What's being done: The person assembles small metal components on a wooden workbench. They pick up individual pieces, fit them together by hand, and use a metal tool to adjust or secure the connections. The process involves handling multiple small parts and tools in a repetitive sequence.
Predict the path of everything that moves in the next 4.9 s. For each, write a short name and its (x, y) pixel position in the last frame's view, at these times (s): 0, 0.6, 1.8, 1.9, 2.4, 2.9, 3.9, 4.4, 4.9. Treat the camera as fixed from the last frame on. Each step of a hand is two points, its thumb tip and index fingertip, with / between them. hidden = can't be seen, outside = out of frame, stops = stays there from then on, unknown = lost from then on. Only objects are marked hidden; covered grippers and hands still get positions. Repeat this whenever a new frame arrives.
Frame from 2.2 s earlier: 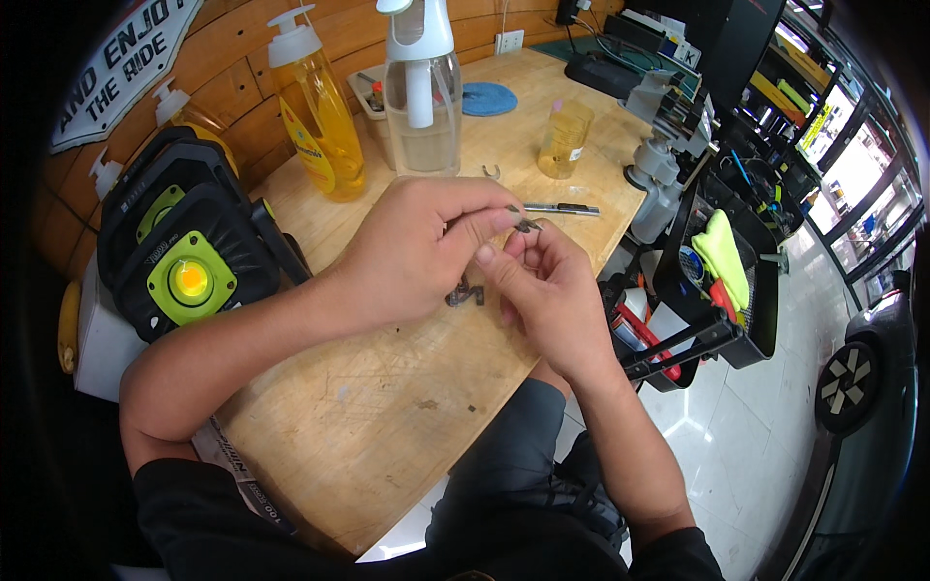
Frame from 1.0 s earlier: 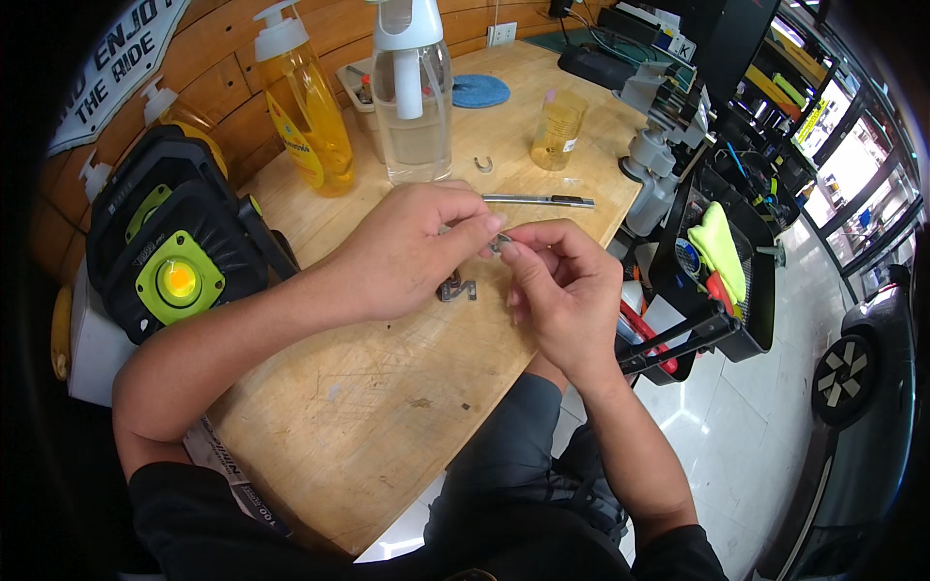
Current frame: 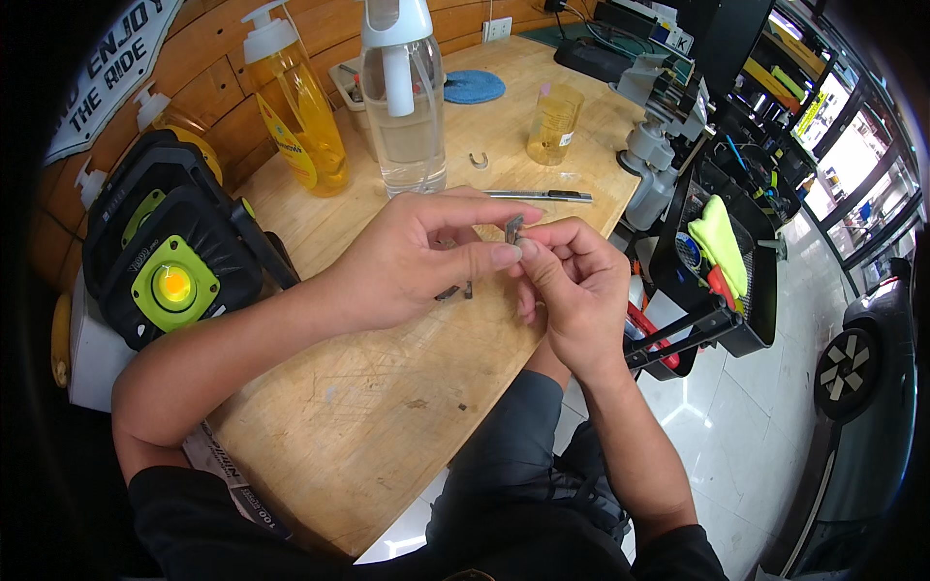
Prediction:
small gray metal letter piece: (513, 231) (513, 238) (422, 284) (420, 297) (436, 291) (435, 308) (435, 293) (451, 292) (455, 298)
left hand: (512, 256)/(529, 218) (520, 217)/(495, 233) (366, 263)/(406, 260) (383, 275)/(420, 278) (422, 299)/(427, 303) (419, 303)/(435, 297) (419, 292)/(433, 307) (435, 292)/(443, 309) (436, 297)/(437, 317)
right hand: (523, 243)/(519, 243) (519, 250)/(522, 255) (437, 294)/(446, 293) (436, 304)/(445, 301) (435, 314)/(451, 309) (440, 307)/(458, 303) (444, 271)/(434, 279) (456, 276)/(453, 282) (458, 285)/(461, 289)

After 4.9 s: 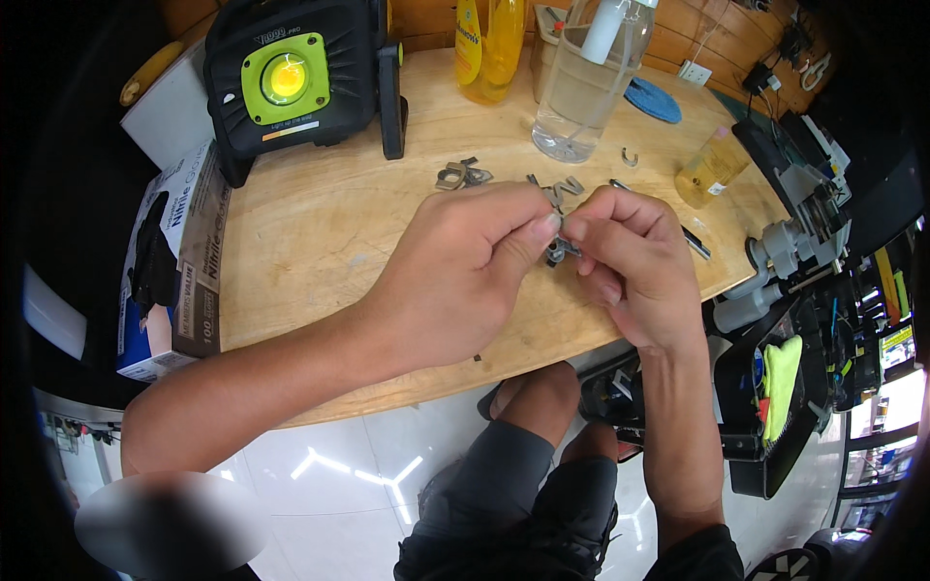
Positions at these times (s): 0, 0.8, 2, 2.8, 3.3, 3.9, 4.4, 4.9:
small gray metal letter piece: (564, 240) (560, 237) (558, 249) (557, 238) (549, 227) (540, 215) (544, 207) (546, 209)
left hand: (547, 225)/(533, 248) (548, 214)/(534, 245) (547, 229)/(528, 241) (547, 216)/(529, 242) (568, 208)/(542, 231) (542, 201)/(528, 233) (534, 196)/(524, 222) (543, 204)/(534, 232)
right hand: (574, 228)/(575, 234) (577, 221)/(567, 231) (572, 223)/(567, 243) (572, 221)/(570, 237) (559, 219)/(555, 237) (550, 219)/(543, 230) (576, 203)/(557, 204) (570, 209)/(556, 209)

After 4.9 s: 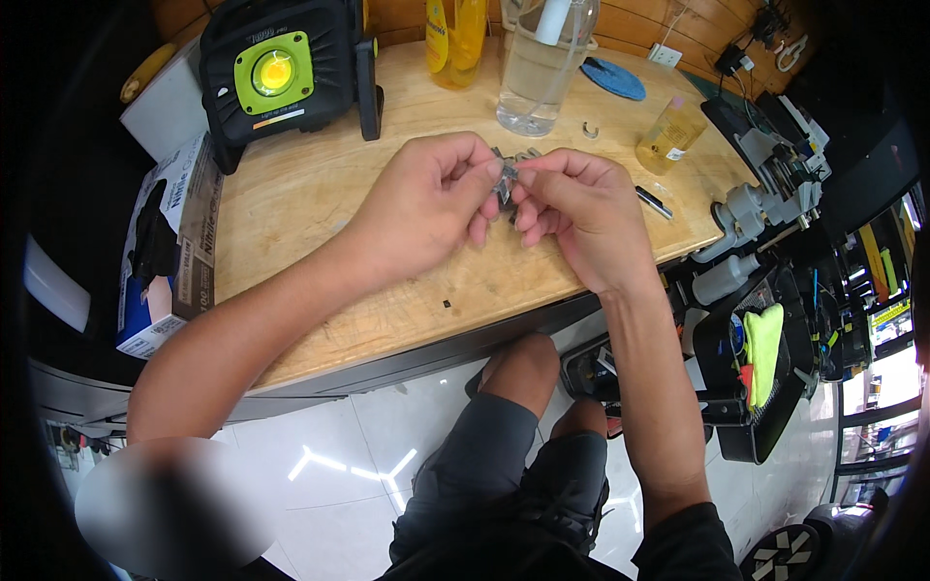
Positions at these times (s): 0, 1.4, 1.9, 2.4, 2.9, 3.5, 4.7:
left hand: (504, 170)/(498, 196) (504, 168)/(497, 198) (503, 178)/(502, 205) (496, 160)/(492, 196) (501, 171)/(504, 154) (480, 168)/(489, 160) (496, 185)/(477, 172)
right hand: (529, 173)/(517, 175) (533, 172)/(517, 170) (529, 179)/(522, 183) (537, 160)/(519, 167) (532, 160)/(517, 170) (505, 179)/(501, 178) (518, 169)/(512, 183)

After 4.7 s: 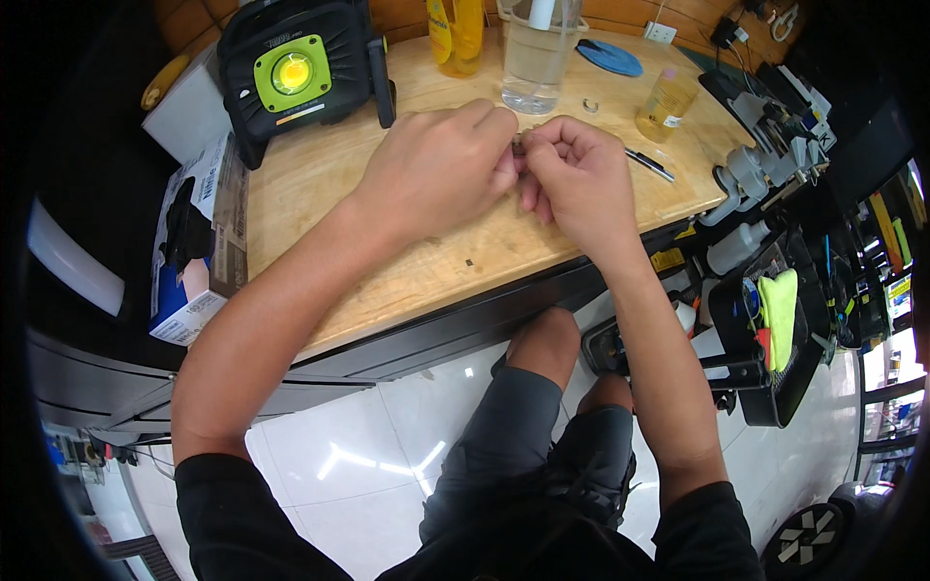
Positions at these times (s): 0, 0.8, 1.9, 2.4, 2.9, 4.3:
small gray metal letter piece: (519, 147) (509, 151) (509, 156) (519, 144) (518, 144) (516, 126)
left hand: (505, 157)/(487, 147) (497, 160)/(491, 148) (494, 174)/(493, 163) (481, 140)/(450, 148) (471, 149)/(472, 150) (498, 129)/(511, 127)

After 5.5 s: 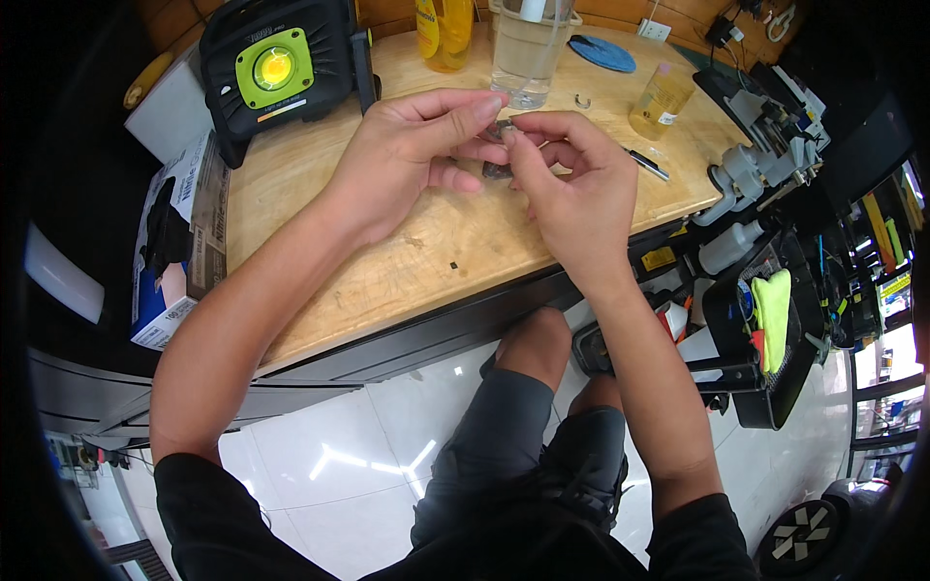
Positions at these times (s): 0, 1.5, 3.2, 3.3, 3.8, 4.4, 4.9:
small gray metal letter piece: (501, 129) (511, 145) (506, 148) (508, 148) (493, 132) (473, 122) (501, 170)
slim silver and black utility knife: (639, 158) (639, 158) (639, 158) (639, 158) (639, 158) (639, 158) (609, 153)
left hand: (482, 104)/(504, 108) (501, 120)/(525, 145) (497, 120)/(520, 121) (496, 119)/(521, 121) (474, 108)/(508, 110) (467, 110)/(476, 111) (480, 168)/(483, 166)
right hand: (509, 142)/(515, 129) (518, 159)/(524, 149) (522, 157)/(529, 147) (524, 155)/(531, 145) (562, 120)/(549, 125) (526, 140)/(534, 152) (636, 171)/(637, 161)

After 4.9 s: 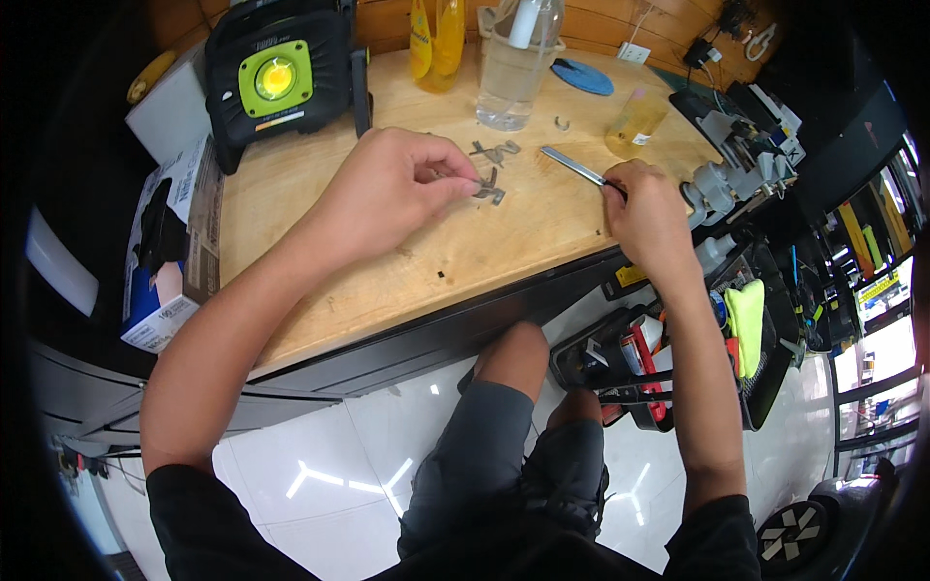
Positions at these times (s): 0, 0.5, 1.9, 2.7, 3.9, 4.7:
small gray metal letter piece: (484, 187) (483, 217) (491, 218) stops
slim silver and black utility knife: (584, 171) (572, 214) (563, 222) (559, 223) (555, 221) (563, 223)
left hand: (464, 185)/(467, 183) (469, 209)/(467, 204) (470, 215)/(473, 208) stops
right hand: (610, 188)/(611, 179) (614, 245)/(610, 241) (606, 225)/(596, 216) (602, 225)/(594, 214) (599, 224)/(592, 217) (606, 228)/(599, 220)

